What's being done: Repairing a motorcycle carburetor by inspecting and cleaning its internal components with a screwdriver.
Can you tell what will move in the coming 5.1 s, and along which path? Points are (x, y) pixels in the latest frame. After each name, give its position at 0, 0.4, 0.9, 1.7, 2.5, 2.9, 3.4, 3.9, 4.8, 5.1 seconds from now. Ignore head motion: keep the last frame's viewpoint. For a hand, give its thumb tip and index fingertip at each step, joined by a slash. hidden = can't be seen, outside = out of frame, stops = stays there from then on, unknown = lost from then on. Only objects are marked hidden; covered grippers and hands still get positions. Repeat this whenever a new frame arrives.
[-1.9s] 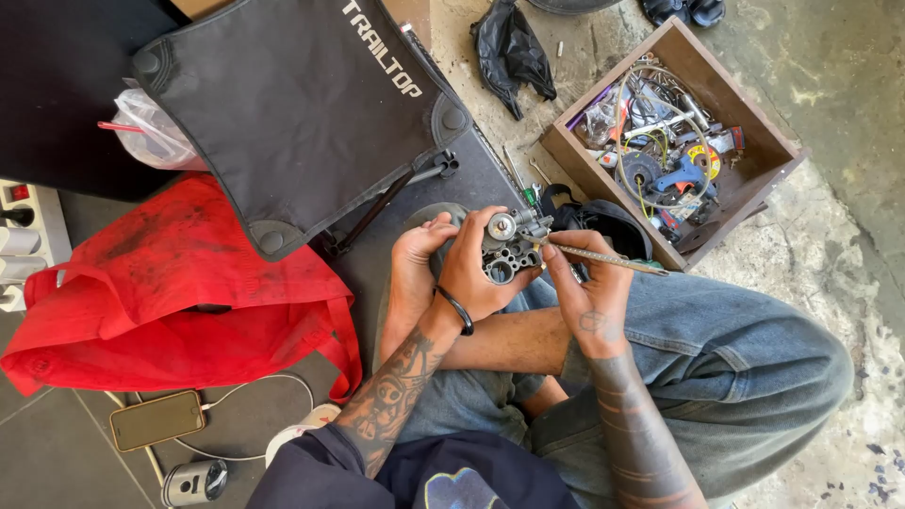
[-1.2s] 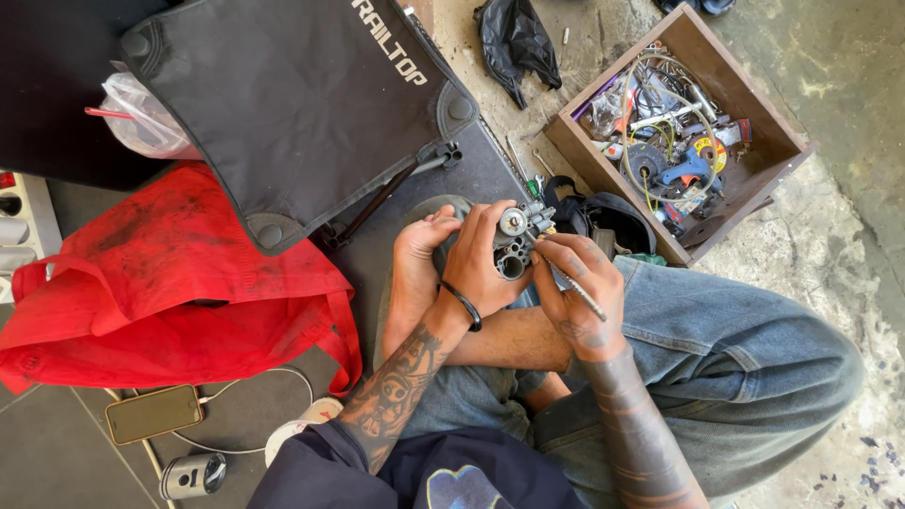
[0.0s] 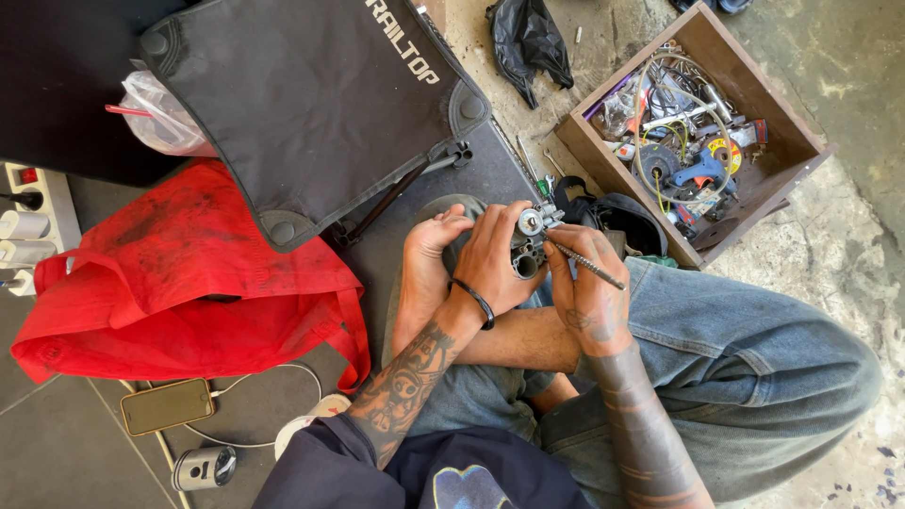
metal carburetor: (534, 239) (534, 238) (536, 235) (561, 223) stops
long metal screwdriver shaft: (583, 262) (585, 261) (597, 251) (650, 247) (644, 233) (644, 236) (643, 237) (641, 241) (638, 245) (634, 245)
left hand: (545, 264)/(531, 202) (546, 265)/(532, 203) (550, 264)/(532, 200) (573, 251)/(563, 184) (572, 250)/(559, 187) stops
right hand: (547, 240)/(549, 237) (549, 240)/(550, 237) (559, 239)/(560, 234) (606, 223)/(607, 217) (603, 215)/(604, 216) (597, 218)/(599, 219) (599, 217)/(600, 216) (595, 219)/(595, 216) stops

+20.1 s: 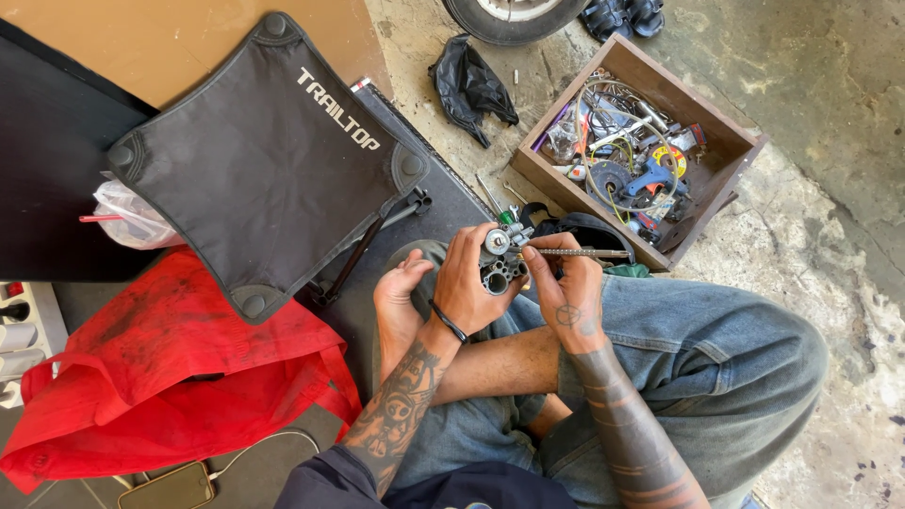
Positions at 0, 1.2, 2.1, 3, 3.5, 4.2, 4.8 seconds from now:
long metal screwdriver shaft: (574, 252) (579, 253) (591, 246) (568, 278) (565, 293) (580, 253) (585, 250)
right hand: (526, 251)/(527, 247) (532, 246)/(531, 243) (542, 250)/(553, 248) (531, 261)/(525, 259) (528, 273)/(525, 265) (558, 247)/(545, 252) (556, 246)/(546, 253)

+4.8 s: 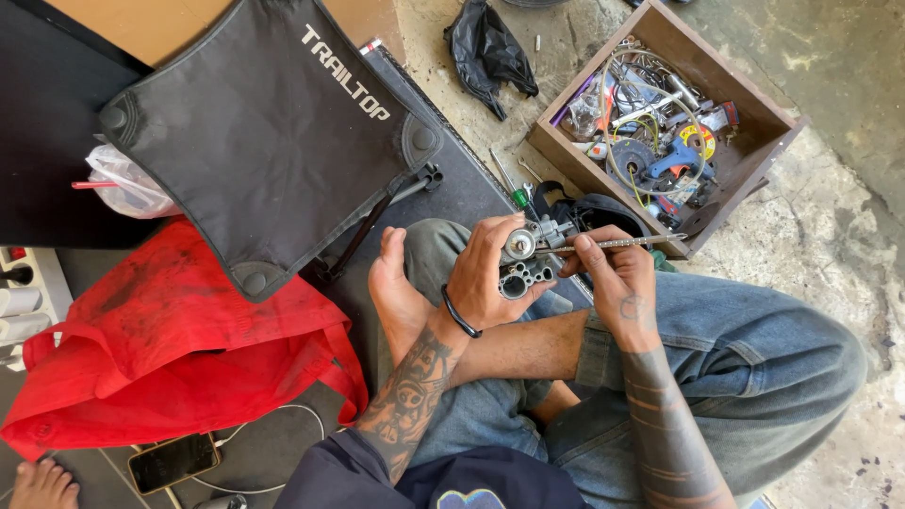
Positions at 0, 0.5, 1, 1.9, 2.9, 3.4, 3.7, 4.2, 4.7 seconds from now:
metal carburetor: (529, 256) (531, 257) (537, 258) (553, 268) (557, 269) (559, 259) (577, 217) (598, 107) (567, 83)
long metal screwdriver shaft: (611, 243) (608, 247) (603, 247) (607, 263) (616, 262) (764, 273) (841, 186) (818, 81) (747, 82)
left hand: (555, 278)/(524, 219) (555, 278)/(526, 220) (558, 281)/(532, 223) (565, 293)/(556, 233) (571, 292)/(564, 232) (588, 289)/(547, 220) (599, 263)/(562, 167) (619, 158)/(576, 65) (572, 125)/(538, 52)
right hand: (579, 237)/(568, 243) (575, 239)/(565, 244) (586, 237)/(573, 244) (676, 219)/(648, 260) (703, 222)/(671, 267) outside/(851, 275) outside outside/(873, 76) (811, 64)/(797, 54)

